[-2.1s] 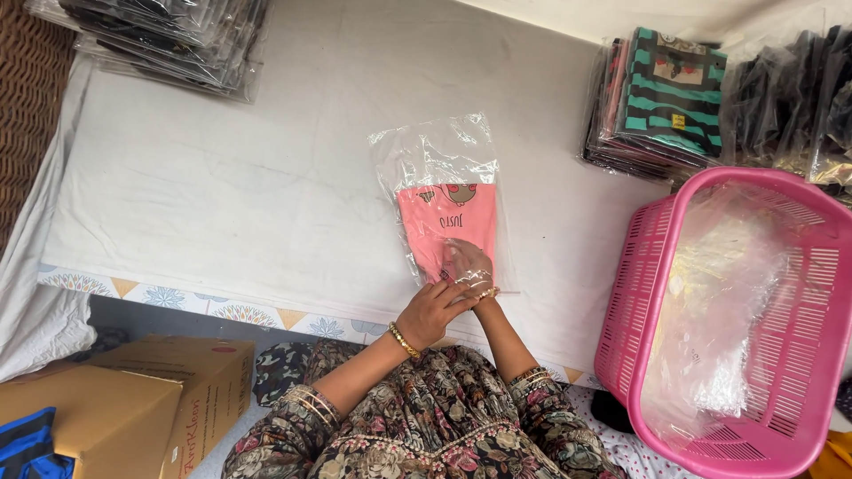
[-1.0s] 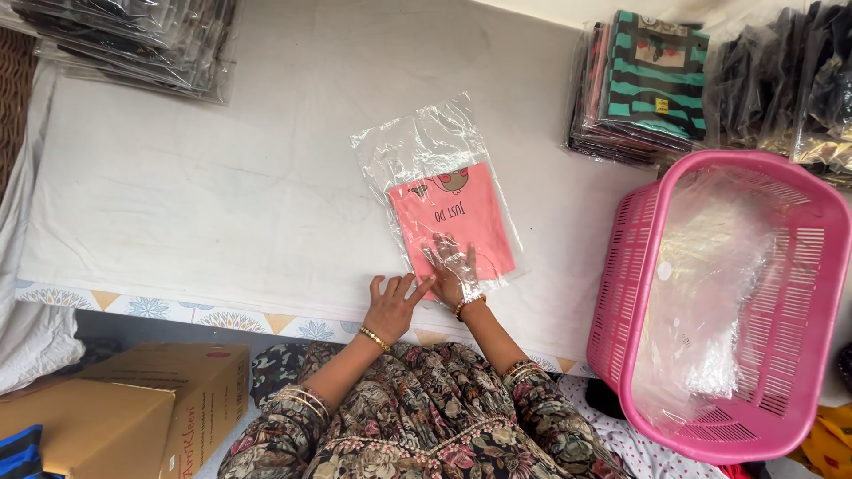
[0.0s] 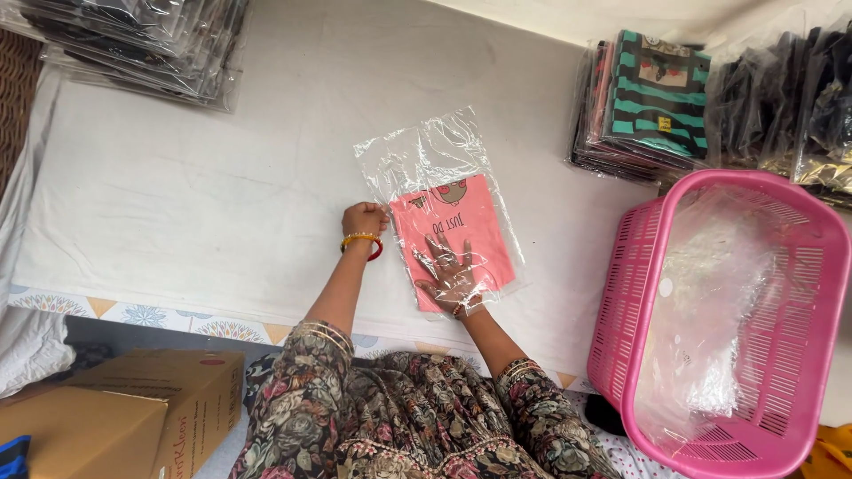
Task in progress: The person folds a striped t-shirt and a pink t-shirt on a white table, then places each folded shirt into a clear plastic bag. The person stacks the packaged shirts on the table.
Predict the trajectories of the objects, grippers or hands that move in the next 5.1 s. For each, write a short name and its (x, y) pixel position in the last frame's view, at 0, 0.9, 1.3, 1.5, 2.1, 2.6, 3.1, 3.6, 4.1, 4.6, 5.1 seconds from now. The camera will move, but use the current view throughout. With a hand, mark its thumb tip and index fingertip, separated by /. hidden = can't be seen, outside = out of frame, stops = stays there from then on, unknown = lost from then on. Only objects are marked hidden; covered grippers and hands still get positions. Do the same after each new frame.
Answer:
pink folded t-shirt: (453, 241) (450, 245) (440, 241) (449, 208) (435, 188) (436, 200) (435, 162) (437, 167) (448, 166) (443, 185) (448, 187)
clear plastic bag: (441, 213) (438, 215) (433, 215) (446, 182) (435, 169) (435, 194) (432, 184) (433, 195) (443, 193) (439, 208) (448, 191)
left hand: (381, 207)/(378, 209) (412, 310)/(416, 322) (403, 291)/(402, 300) (402, 238)/(404, 249) (385, 193)/(388, 211) (380, 250)/(379, 253) (380, 227)/(378, 220) (377, 241)/(378, 232) (386, 230)/(387, 225) (384, 233)/(379, 236) (384, 208)/(380, 218)
right hand: (414, 282)/(415, 249) (470, 299)/(474, 281) (513, 277)/(512, 283) (517, 239)/(515, 254) (508, 219)/(499, 235) (475, 266)/(474, 269) (476, 247)/(474, 247) (483, 258)/(483, 262) (496, 248)/(494, 252) (485, 249)/(484, 254) (510, 225)/(509, 241)

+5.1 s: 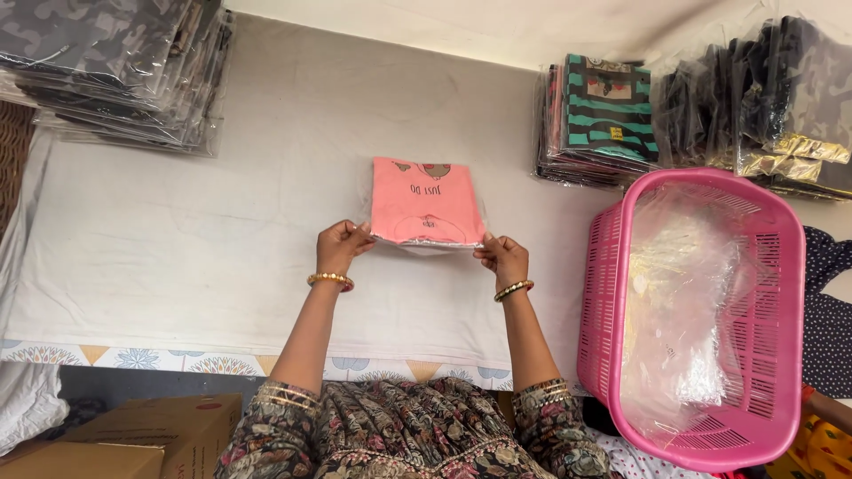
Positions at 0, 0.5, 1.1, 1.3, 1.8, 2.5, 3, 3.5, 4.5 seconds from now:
pink folded t-shirt: (425, 202) (416, 239) (419, 237) (420, 242) (420, 242) (423, 243) (418, 240) (414, 242) (409, 232)
clear plastic bag: (425, 206) (414, 240) (417, 239) (418, 243) (417, 243) (420, 243) (416, 240) (411, 243) (406, 233)
left hand: (366, 226)/(362, 236) (370, 277)/(345, 253) (400, 264)/(402, 237) (409, 263)/(409, 232) (410, 266)/(408, 235) (420, 220)/(415, 187) (420, 224)/(415, 190) (411, 272)/(408, 241) (382, 277)/(381, 281)
right hand: (486, 233)/(487, 248) (465, 281)/(478, 270) (425, 270)/(435, 241) (415, 266)/(424, 236) (415, 269)/(424, 239) (425, 219)/(436, 189) (425, 223)/(435, 192) (415, 274)/(421, 244) (442, 293)/(467, 277)

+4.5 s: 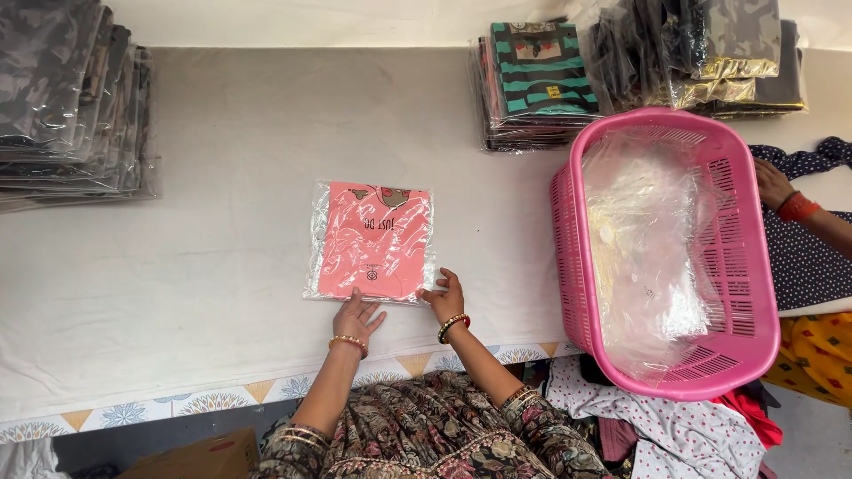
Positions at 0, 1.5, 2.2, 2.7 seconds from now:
pink folded t-shirt: (374, 239) (511, 62) (552, 64) (549, 67)
clear plastic bag: (371, 241) (512, 66) (553, 66) (551, 68)
left hand: (356, 289)/(358, 293) (360, 271)/(386, 285) (366, 267)/(389, 288) (364, 265)/(387, 286)
right hand: (420, 292)/(442, 270) (541, 88)/(552, 73) (555, 95)/(553, 101) (556, 117)/(577, 127)

